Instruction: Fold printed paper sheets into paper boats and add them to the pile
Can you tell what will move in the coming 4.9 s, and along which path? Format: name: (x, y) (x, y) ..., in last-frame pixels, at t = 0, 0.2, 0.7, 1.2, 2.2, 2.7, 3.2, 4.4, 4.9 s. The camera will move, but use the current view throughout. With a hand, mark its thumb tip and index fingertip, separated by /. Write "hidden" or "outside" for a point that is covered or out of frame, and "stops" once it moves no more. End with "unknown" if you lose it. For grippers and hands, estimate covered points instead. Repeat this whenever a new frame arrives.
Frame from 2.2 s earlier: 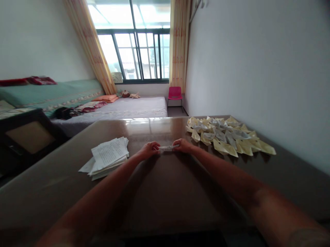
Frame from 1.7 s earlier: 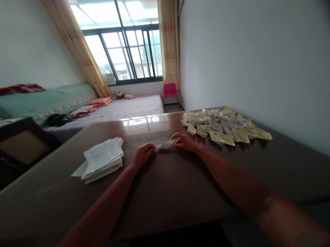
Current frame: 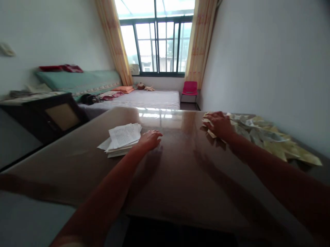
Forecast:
white printed paper sheet: (124, 134) (124, 134) (128, 134) (129, 136) (147, 127) (175, 142) (173, 141) stops
left hand: (158, 140)/(161, 137) (138, 141)/(135, 138) (133, 143)/(131, 141) (133, 143)/(132, 141) (149, 135)/(148, 134) (173, 161)/(173, 153) (165, 141)/(165, 129) (179, 152)/(181, 144) (178, 155)/(181, 146)
right hand: (205, 123)/(204, 118) (182, 141)/(179, 138) (184, 144)/(180, 144) (184, 144)/(181, 144) (184, 142)/(181, 133) (185, 150)/(180, 152) (183, 141)/(182, 139) (182, 142)/(180, 140) (182, 144)/(181, 146)

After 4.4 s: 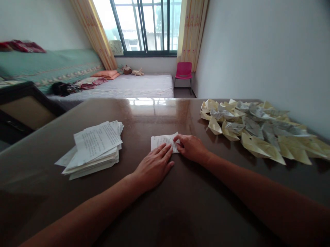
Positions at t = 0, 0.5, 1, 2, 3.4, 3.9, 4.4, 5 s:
white printed paper sheet: (164, 143) (166, 143) (167, 144) (171, 150) (167, 147) stops
left hand: (173, 163)/(175, 149) (172, 166)/(175, 152) (155, 157)/(159, 152) (159, 159)/(167, 156) (151, 163)/(161, 160) (168, 175)/(171, 153) (168, 174)/(172, 153) (160, 166)/(165, 157)
right hand: (177, 145)/(175, 141) (177, 150)/(176, 152) (183, 154)/(181, 155) (183, 161)/(178, 161) (174, 144)/(180, 147) (174, 145)/(178, 144) (168, 166)/(166, 150) (173, 170)/(181, 156)

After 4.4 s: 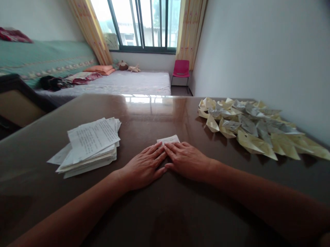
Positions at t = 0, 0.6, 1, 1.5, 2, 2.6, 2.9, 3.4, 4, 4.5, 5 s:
white printed paper sheet: (168, 142) (168, 144) (169, 143) (169, 146) (176, 136) (170, 145) (168, 146) (166, 145) stops
left hand: (166, 171)/(170, 150) (159, 163)/(163, 154) (159, 152)/(157, 150) (153, 148)/(158, 144) (161, 159)/(166, 155) (162, 154)/(164, 152) (165, 158)/(166, 156) (158, 163)/(166, 160) (160, 162)/(166, 159) (160, 162)/(169, 157) (160, 162)/(170, 157)
right hand: (167, 163)/(165, 147) (172, 167)/(179, 153) (172, 151)/(172, 133) (181, 143)/(179, 147) (178, 131)/(177, 128) (173, 143)/(172, 132) (176, 157)/(172, 156) (173, 148)/(179, 151) (172, 148)/(179, 148) (173, 148)/(175, 145) (179, 153)/(180, 154)

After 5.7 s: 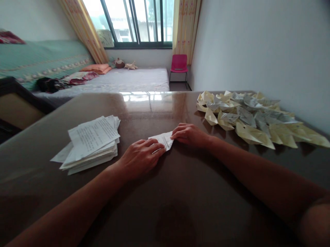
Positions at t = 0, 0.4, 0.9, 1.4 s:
left hand: (160, 157)/(167, 151) (166, 162)/(171, 159) (163, 147)/(161, 148) (164, 147)/(161, 148)
right hand: (176, 140)/(171, 141) (176, 148)/(170, 148) stops

